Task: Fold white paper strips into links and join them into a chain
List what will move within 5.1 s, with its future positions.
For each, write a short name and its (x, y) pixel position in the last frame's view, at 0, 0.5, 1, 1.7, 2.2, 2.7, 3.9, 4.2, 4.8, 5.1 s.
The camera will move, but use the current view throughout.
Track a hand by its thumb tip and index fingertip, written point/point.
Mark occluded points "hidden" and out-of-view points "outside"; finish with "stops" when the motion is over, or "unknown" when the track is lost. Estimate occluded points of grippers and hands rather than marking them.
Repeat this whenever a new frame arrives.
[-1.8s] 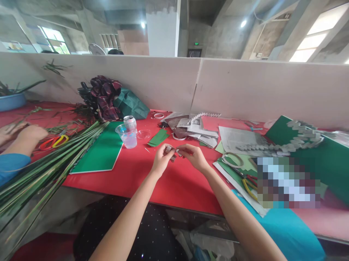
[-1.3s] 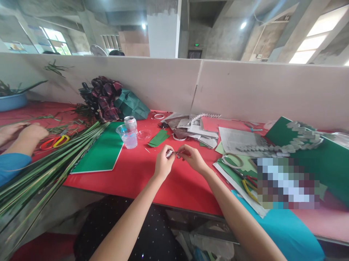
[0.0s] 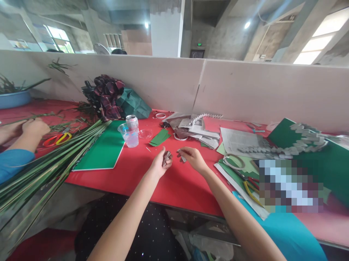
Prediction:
short folded paper chain: (167, 157) (170, 155) (175, 155) (177, 157) stops
left hand: (166, 145)/(168, 154) (172, 151)/(172, 146) (174, 151)/(170, 144) (176, 154)/(172, 149) (176, 155)/(169, 151) (176, 155)/(169, 152) (178, 153)/(172, 151) (177, 153)/(171, 150) (177, 153)/(173, 151) (176, 153)/(170, 148)
right hand: (179, 152)/(177, 154) (179, 153)/(178, 157) (179, 152)/(179, 157) (180, 153)/(178, 156) (181, 153)/(181, 159) (180, 155)/(179, 162) (179, 153)/(181, 156) (179, 154)/(181, 156) (181, 155)/(180, 157) (183, 149)/(178, 151)

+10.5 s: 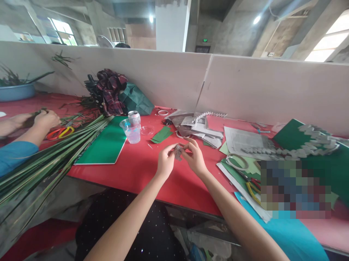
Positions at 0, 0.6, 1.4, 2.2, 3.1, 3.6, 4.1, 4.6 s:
left hand: (177, 149)/(179, 144) (177, 150)/(183, 142) (178, 146)/(173, 137) (179, 146)/(172, 135) (178, 146)/(179, 141) (181, 148)/(182, 147) (180, 147)/(180, 145) (179, 146)/(181, 148)
right hand: (182, 149)/(184, 153) (183, 148)/(182, 152) (185, 147)/(183, 145) (185, 147)/(184, 148) (184, 148)/(183, 148) (184, 149)/(181, 150) (184, 147)/(183, 148) (183, 151)/(178, 142)

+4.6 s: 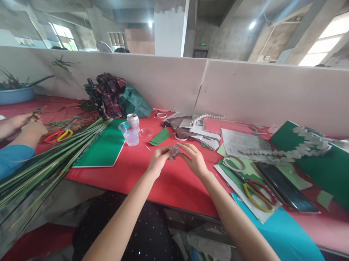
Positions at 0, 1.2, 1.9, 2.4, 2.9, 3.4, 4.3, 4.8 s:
right hand: (180, 153)/(175, 144) (181, 153)/(179, 154) (180, 152)/(176, 148) (179, 154)/(175, 148) (180, 154)/(176, 148) (182, 152)/(177, 147) (182, 152)/(178, 150) (182, 152)/(178, 150)

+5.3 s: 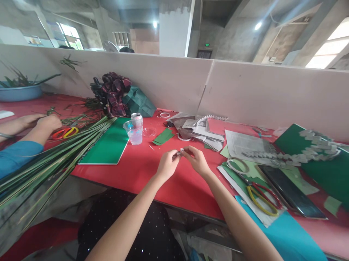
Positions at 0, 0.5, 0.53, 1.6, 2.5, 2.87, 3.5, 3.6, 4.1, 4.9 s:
short folded paper chain: (179, 153) (179, 153) (179, 153) (181, 153) (192, 155) (191, 156) (186, 152) (187, 152) (187, 148) (186, 149)
left hand: (182, 155)/(182, 159) (181, 154)/(180, 158) (182, 154)/(180, 158) (180, 155)/(182, 151) (181, 168)/(183, 157) (176, 165)/(180, 161) (179, 153)/(177, 148) (183, 152)/(180, 148) (190, 148)/(190, 146) (185, 150)/(186, 145)
right hand: (182, 151)/(181, 153) (182, 152)/(183, 157) (182, 152)/(184, 158) (187, 147)/(189, 155) (191, 151)/(189, 149) (190, 153)/(187, 154) (187, 151)/(189, 151) (188, 149)/(190, 149) (192, 142)/(192, 146) (191, 148)/(187, 144)

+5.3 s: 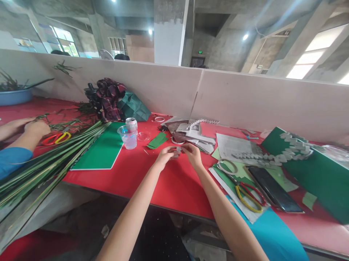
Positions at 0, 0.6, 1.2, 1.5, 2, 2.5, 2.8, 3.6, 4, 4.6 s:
short folded paper chain: (177, 152) (179, 149) (178, 152) (176, 156) (176, 156) (176, 157) (174, 150) (172, 151) (163, 148) (166, 151)
left hand: (179, 152)/(179, 148) (177, 147)/(178, 148) (178, 150)/(180, 150) (182, 153)/(179, 157) (180, 152)/(178, 156) (179, 152)/(178, 155) (173, 147)/(173, 147) (174, 149)/(172, 147) (164, 147)/(161, 142) (164, 151)/(158, 143)
right hand: (183, 148)/(181, 147) (184, 146)/(185, 147) (186, 148)/(185, 148) (182, 152)/(179, 152) (182, 155)/(177, 151) (183, 154)/(179, 148) (181, 151)/(178, 149) (184, 152)/(182, 151) (183, 143)/(181, 139) (181, 134)/(181, 133)

